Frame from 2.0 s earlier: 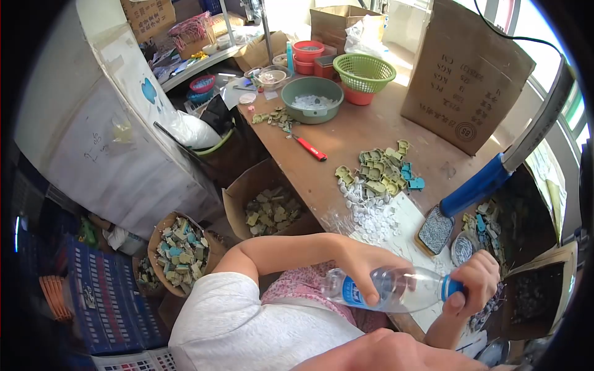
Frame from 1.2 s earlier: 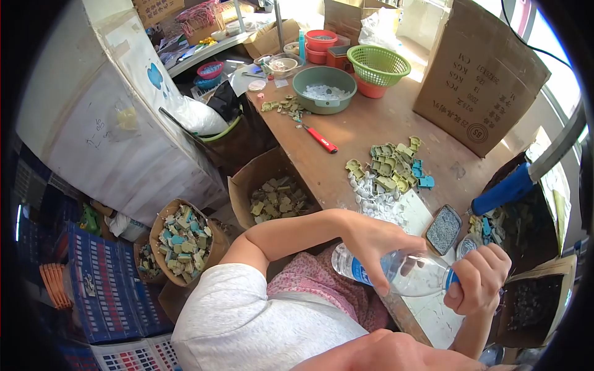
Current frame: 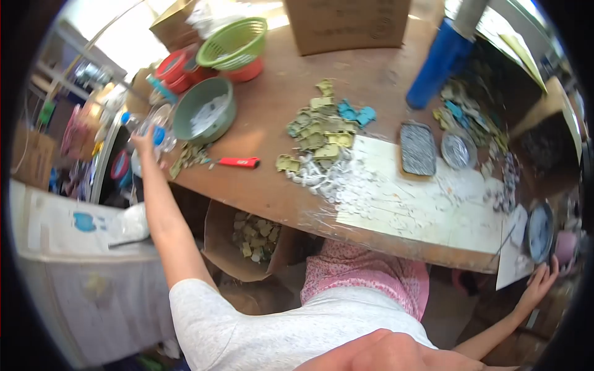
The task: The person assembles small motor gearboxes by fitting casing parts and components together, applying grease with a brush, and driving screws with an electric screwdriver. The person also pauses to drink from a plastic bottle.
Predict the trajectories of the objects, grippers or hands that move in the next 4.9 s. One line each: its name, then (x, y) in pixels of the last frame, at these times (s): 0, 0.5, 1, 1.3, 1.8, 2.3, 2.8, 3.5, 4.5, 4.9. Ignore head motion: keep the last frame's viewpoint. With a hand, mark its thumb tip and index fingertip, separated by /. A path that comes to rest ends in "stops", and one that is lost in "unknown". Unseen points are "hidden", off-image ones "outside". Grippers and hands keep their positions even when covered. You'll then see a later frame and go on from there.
grey-green gearbox base: hidden hidden hidden hidden (489, 145) (421, 208) (424, 209) stops
grey-green gearbox base: hidden hidden hidden hidden (496, 155) (424, 223) (421, 227) (421, 227) (421, 227) (427, 226)
left hand: (152, 124)/(138, 126) (138, 121)/(120, 119) (352, 192)/(351, 165) (389, 213)/(395, 192) (399, 216)/(411, 201) (392, 204)/(401, 188) (423, 214)/(432, 205) (453, 149)/(453, 148) (412, 205)/(413, 200) (417, 228)/(421, 223)
right hand: (545, 265)/(553, 255) (497, 200)/(500, 180) (502, 167)/(495, 150) (497, 162)/(500, 151) (497, 159)/(503, 153) (438, 229)/(442, 215) (462, 154)/(463, 149) (463, 152)/(466, 150) (431, 209)/(435, 206) (436, 223)/(440, 211)

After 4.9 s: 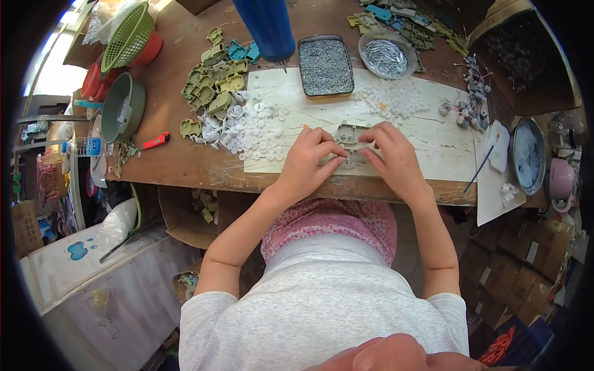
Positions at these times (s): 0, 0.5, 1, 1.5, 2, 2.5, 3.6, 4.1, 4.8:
small wired motor: hidden hidden (452, 107) (412, 142) (354, 124) hidden hidden (362, 133) (362, 133)
small wired motor: hidden hidden hidden hidden hidden hidden (481, 122) (386, 160) hidden
left hand: (338, 161)/(341, 155) (344, 162)/(344, 159) (337, 156)/(347, 141) (419, 145)/(428, 120) (370, 132)/(370, 112) (364, 140)/(366, 131) (400, 149)/(417, 146) (385, 161)/(400, 150) (361, 166)/(366, 156)
right hand: (364, 152)/(364, 135) (363, 168)/(359, 147) (451, 111)/(453, 103) (438, 138)/(439, 137) (413, 127)/(412, 122) (445, 115)/(446, 111) (495, 110)/(495, 105) (412, 147)/(411, 128) (403, 169)/(402, 161)

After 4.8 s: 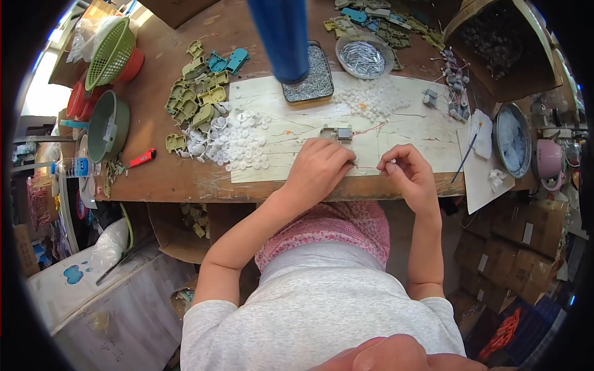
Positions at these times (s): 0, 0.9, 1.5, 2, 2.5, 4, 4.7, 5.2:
left hand: (346, 166)/(350, 156) (340, 162)/(341, 158) (202, 69)/(202, 59) (244, 114)/(247, 105) (292, 130)/(289, 126) (269, 125)/(269, 124) (327, 165)/(328, 157) (334, 167)/(330, 162)
right hand: (388, 166)/(386, 157) (393, 125)/(393, 118) (419, 122)/(417, 114) (353, 151)/(351, 146) (364, 149)/(362, 143) (345, 144)/(341, 140) (407, 115)/(410, 109) (361, 168)/(368, 162)

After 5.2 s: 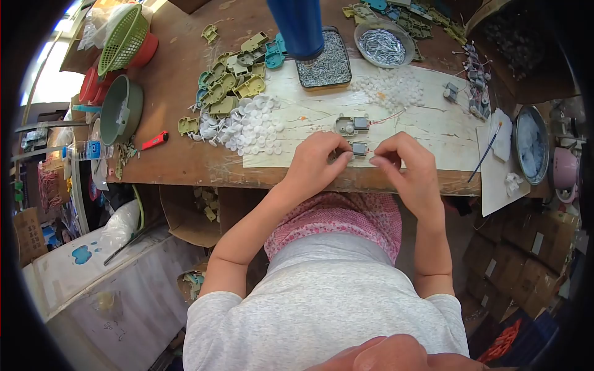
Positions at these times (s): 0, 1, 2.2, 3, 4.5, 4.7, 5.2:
white plastic gear: hidden hidden hidden (255, 92) (347, 125) stops
white plastic gear: hidden hidden hidden (279, 105) hidden hidden (343, 153)
left hand: (348, 156)/(345, 151) (334, 161)/(333, 153) (316, 148)/(316, 142) (250, 93)/(247, 95) (333, 138)/(342, 129) (321, 136)/(331, 126) (118, 180)/(110, 144)
right hand: (377, 159)/(383, 154) (355, 157)/(353, 152) (351, 155)/(343, 144) (290, 108)/(286, 101) (355, 157)/(350, 142) (350, 158)/(344, 148) (461, 158)/(464, 152)

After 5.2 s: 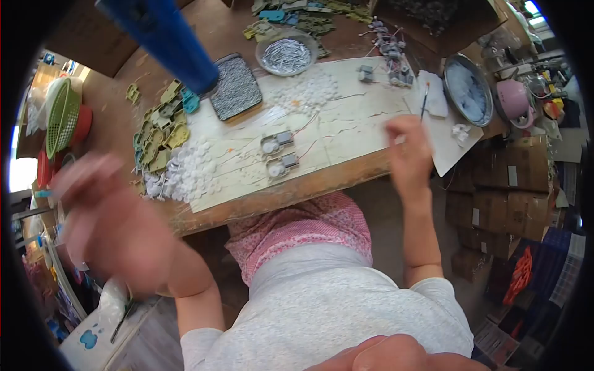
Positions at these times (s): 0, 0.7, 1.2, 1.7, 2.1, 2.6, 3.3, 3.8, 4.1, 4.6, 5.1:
thin blue grease brush: (423, 104) (484, 104) (478, 106) (330, 133) (321, 137) (333, 142) (328, 166) (375, 157) (462, 122) (419, 119) (419, 119)
right hand: (388, 132)/(387, 126) (490, 115)/(492, 113) (495, 125)/(492, 120) (361, 126)/(353, 126) (347, 134)/(341, 132) (365, 146)/(359, 143) (358, 172)/(351, 171) (399, 170)/(393, 167) (474, 142)/(473, 133) (430, 140)/(425, 123) (275, 44)/(263, 36)

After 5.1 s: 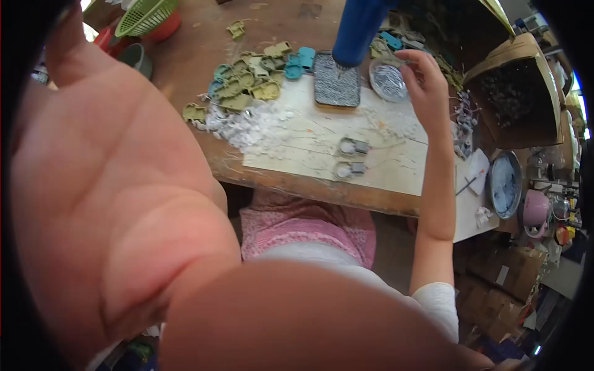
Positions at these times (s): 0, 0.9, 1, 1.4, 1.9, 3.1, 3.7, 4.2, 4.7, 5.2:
teal gearbox cover: (293, 69) (291, 71) (290, 71) (348, 128) (356, 149) (359, 170) stops
olive gearbox cover: hidden (233, 44) (227, 57) (321, 132) (326, 150) (339, 186) (340, 135) (369, 140) (366, 148) (361, 146)
right hand: (406, 75)/(402, 63) (301, 81)/(298, 76) (305, 83)/(303, 75) (356, 153)/(357, 143) (383, 166)/(376, 158) (394, 172)/(392, 166) (383, 148)/(382, 141) (374, 145)/(376, 142) (415, 161)/(412, 150) (380, 161)/(373, 148)

